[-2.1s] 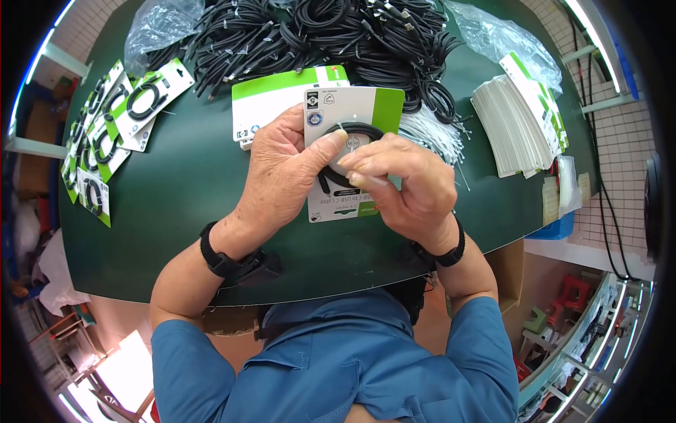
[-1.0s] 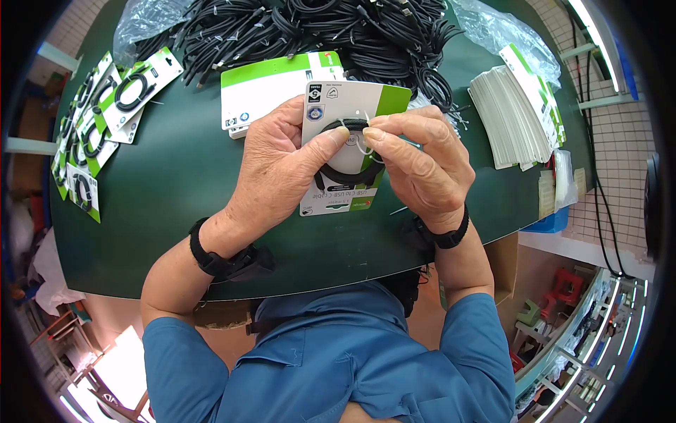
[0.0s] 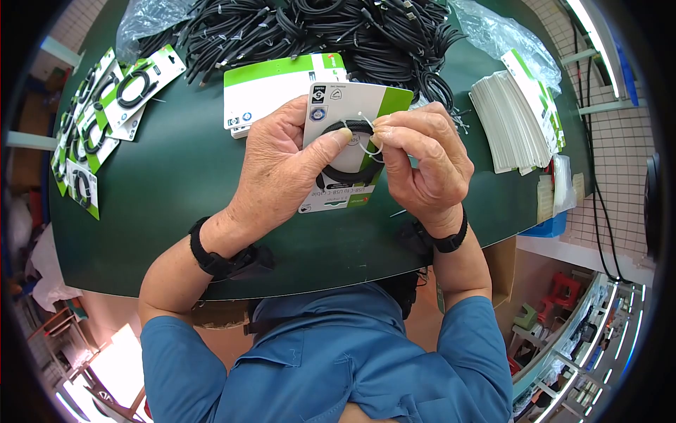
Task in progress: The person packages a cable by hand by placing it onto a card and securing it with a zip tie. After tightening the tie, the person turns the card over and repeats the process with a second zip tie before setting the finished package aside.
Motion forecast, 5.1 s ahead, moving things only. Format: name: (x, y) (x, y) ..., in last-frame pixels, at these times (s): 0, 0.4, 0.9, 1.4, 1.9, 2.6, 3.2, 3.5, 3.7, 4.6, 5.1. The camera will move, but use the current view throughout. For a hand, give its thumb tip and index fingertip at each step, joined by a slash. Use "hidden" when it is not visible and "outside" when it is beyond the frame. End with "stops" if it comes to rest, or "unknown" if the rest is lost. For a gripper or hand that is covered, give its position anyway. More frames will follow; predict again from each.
green and white packaging card: (352, 146) (349, 147) (359, 159) (359, 173) (357, 177) (341, 172) (99, 92) stops
coiled black USB cable: (352, 152) (350, 156) (359, 168) (362, 181) (360, 183) (341, 178) (98, 92) stops
white zip tie: (367, 148) (375, 147) (378, 157) (380, 169) (372, 158) (363, 145) hidden hidden hidden hidden hidden
left hand: (345, 134)/(351, 103) (350, 142)/(354, 113) (356, 155)/(359, 122) (364, 168)/(369, 130) (365, 170)/(369, 129) (344, 142)/(332, 117) (91, 90)/(114, 83) (139, 39)/(144, 33) (259, 23)/(267, 7) outside (309, 17)/(310, 17)
right hand: (374, 132)/(384, 129) (373, 130)/(375, 119) (423, 107)/(422, 88) (395, 130)/(380, 130) (373, 115)/(382, 118) (387, 104)/(397, 110) (384, 105)/(394, 109) (382, 104)/(392, 109) (388, 104)/(397, 107) (377, 112)/(392, 112) (400, 115)/(385, 112)

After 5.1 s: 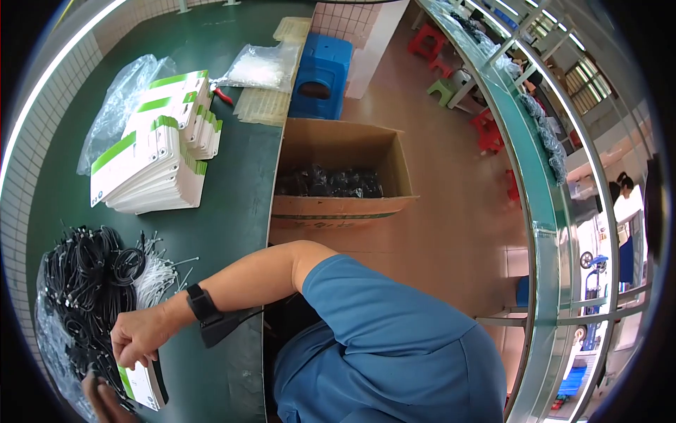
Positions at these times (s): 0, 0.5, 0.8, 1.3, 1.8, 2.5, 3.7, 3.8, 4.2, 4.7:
coiled black USB cable: hidden (139, 377) (146, 378) (139, 368) (125, 370) (136, 373) (152, 381) (154, 380) (160, 374) (132, 358)
left hand: (95, 383)/(94, 379) (179, 391)/(146, 381) (177, 394)/(157, 387) (166, 375)/(146, 369) (140, 379)/(129, 365) (118, 385)/(125, 367) (148, 374)/(138, 359) (156, 376)/(142, 358) (169, 376)/(157, 364) (137, 382)/(99, 379)
right hand: (128, 366)/(130, 365) (134, 369)/(136, 375) (145, 375)/(143, 376) (138, 366)/(137, 368) (149, 379)/(131, 381) (124, 352)/(133, 361) (138, 370)/(161, 374) (141, 372)/(164, 372) (157, 379)/(174, 370) (127, 347)/(146, 352)

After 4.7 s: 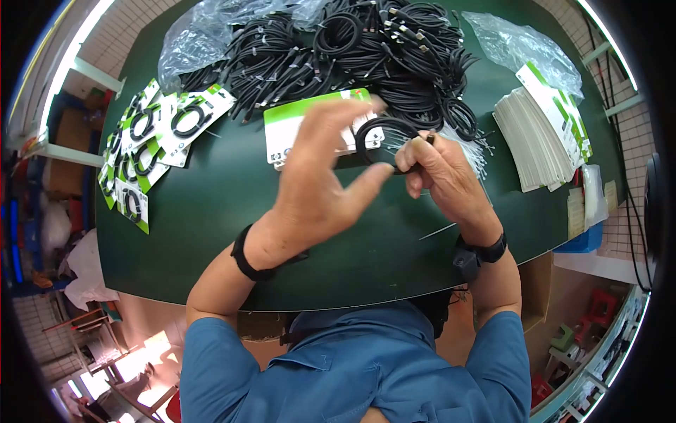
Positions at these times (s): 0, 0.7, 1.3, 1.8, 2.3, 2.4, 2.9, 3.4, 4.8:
coiled black USB cable: (388, 145) (378, 151) (379, 156) (387, 175) (398, 138) (397, 137) (384, 140) (398, 125) (396, 131)
green and white packaging card: (306, 125) (306, 125) (306, 125) (306, 125) (306, 125) (306, 125) (324, 125) (326, 108) (336, 135)
left hand: (372, 163)/(362, 91) (400, 188)/(408, 160) (383, 185)/(389, 174) (372, 209)/(389, 207) (344, 143)/(338, 107) (340, 150)/(332, 104) (324, 164)/(325, 96) (318, 130)/(320, 103) (357, 197)/(361, 177)
right hand: (411, 141)/(407, 169) (400, 143)/(392, 119) (406, 179)/(403, 137) (399, 217)/(401, 190) (406, 176)/(404, 159) (402, 173)/(401, 155) (389, 170)/(387, 154) (404, 153)/(401, 139) (392, 166)/(398, 151)

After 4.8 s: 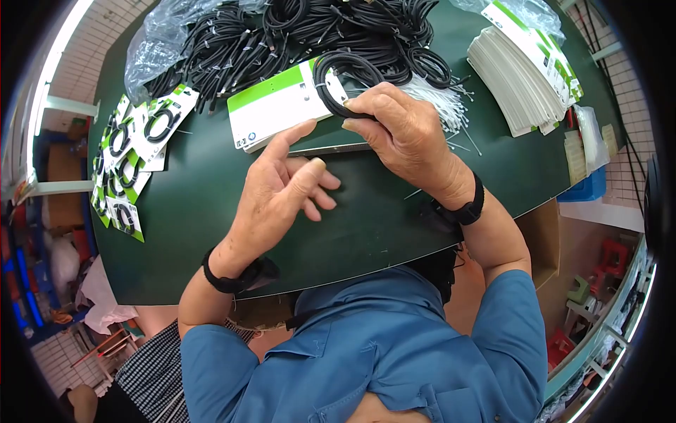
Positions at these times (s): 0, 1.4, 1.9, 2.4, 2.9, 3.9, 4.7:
coiled black USB cable: (349, 86) (331, 86) (339, 80) (334, 90) (319, 112) (322, 112) (244, 80)
green and white packaging card: (287, 104) (314, 75) (325, 90) (336, 97) (322, 129) (328, 135) (274, 90)
left hand: (318, 161)/(324, 141) (303, 100)/(240, 53) (311, 108)/(314, 89) (314, 118)/(333, 111) (316, 116)/(330, 115) (318, 114)/(330, 120) (246, 85)/(247, 83)
right hand: (353, 123)/(353, 105) (339, 130)/(340, 111) (344, 122)/(343, 104) (346, 128)/(341, 108) (330, 154)/(323, 131) (333, 159)/(329, 137) (388, 117)/(395, 111)

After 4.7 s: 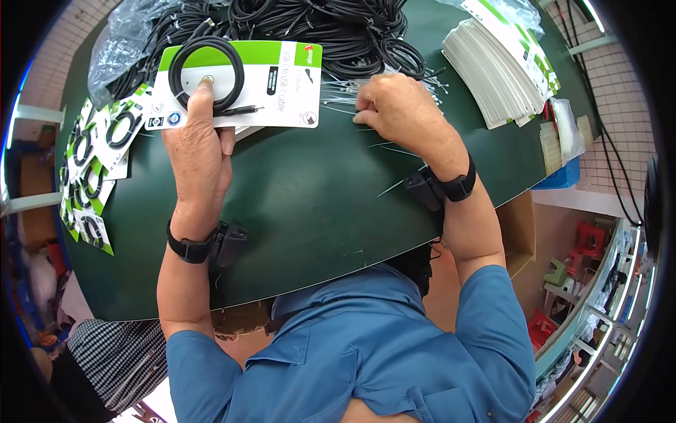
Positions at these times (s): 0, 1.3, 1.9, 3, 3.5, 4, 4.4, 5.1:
coiled black USB cable: (206, 76) (365, 200) (421, 211) (428, 249) stops
green and white packaging card: (238, 86) (339, 183) (348, 190) (352, 217) stops
white zip tie: hidden (397, 57) (348, 77) (348, 143) (341, 138) (335, 136) (331, 132) (336, 128)
left hand: (208, 81)/(209, 79) (322, 186)/(332, 158) (320, 189)/(342, 168) (319, 213)/(350, 196) (318, 214)/(349, 195) (317, 216)/(348, 195) (316, 216)/(345, 193) (311, 214)/(341, 190)
right hand: (360, 111)/(367, 105) (393, 47)/(375, 38) (356, 88)/(349, 85) (334, 164)/(338, 144) (332, 155)/(333, 138) (331, 146)/(332, 134) stops

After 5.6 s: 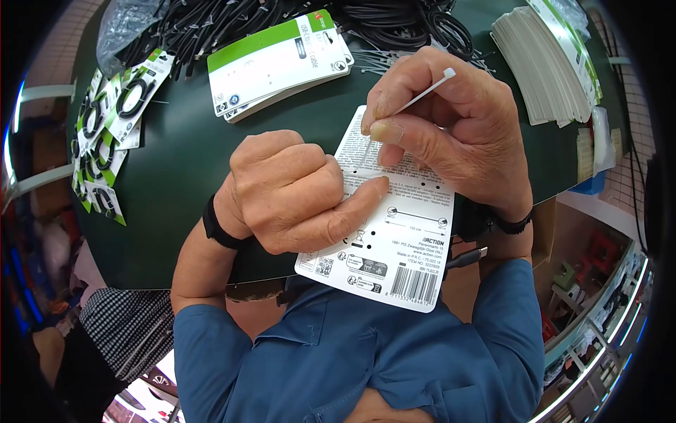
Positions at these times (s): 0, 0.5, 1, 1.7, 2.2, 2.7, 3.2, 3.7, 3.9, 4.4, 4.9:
coiled black USB cable: (466, 258) (465, 266) (470, 262) (238, 37) (272, 50) (288, 53) (284, 48) (291, 49) (292, 46) (312, 49) (314, 39)
green and white packaging card: (386, 209) (384, 213) (386, 212) (271, 39) (292, 52) (301, 50) (301, 42) (305, 45) (306, 45) (317, 47) (317, 39)
white zip tie: (391, 116) (379, 125) (382, 149) (259, 119) (288, 132) (297, 136) hidden hidden hidden (323, 146) (330, 146)
left hand: (344, 198)/(379, 181) (341, 205)/(370, 189) (353, 198)/(377, 179) (243, 42)/(236, 35) (276, 56)/(259, 40) (288, 60)/(264, 39) (289, 58)/(258, 33) (299, 61)/(269, 32) (294, 60)/(268, 32) (298, 69)/(275, 31) (297, 62)/(274, 28)
right hand: (374, 136)/(379, 123) (368, 137)/(377, 124) (374, 169)/(374, 153) (343, 130)/(342, 128) (338, 112)/(315, 106) (324, 129)/(306, 115) (317, 120)/(321, 119) (324, 110)/(320, 101) (326, 113)/(323, 99) (329, 124)/(325, 114) (332, 116)/(325, 110)

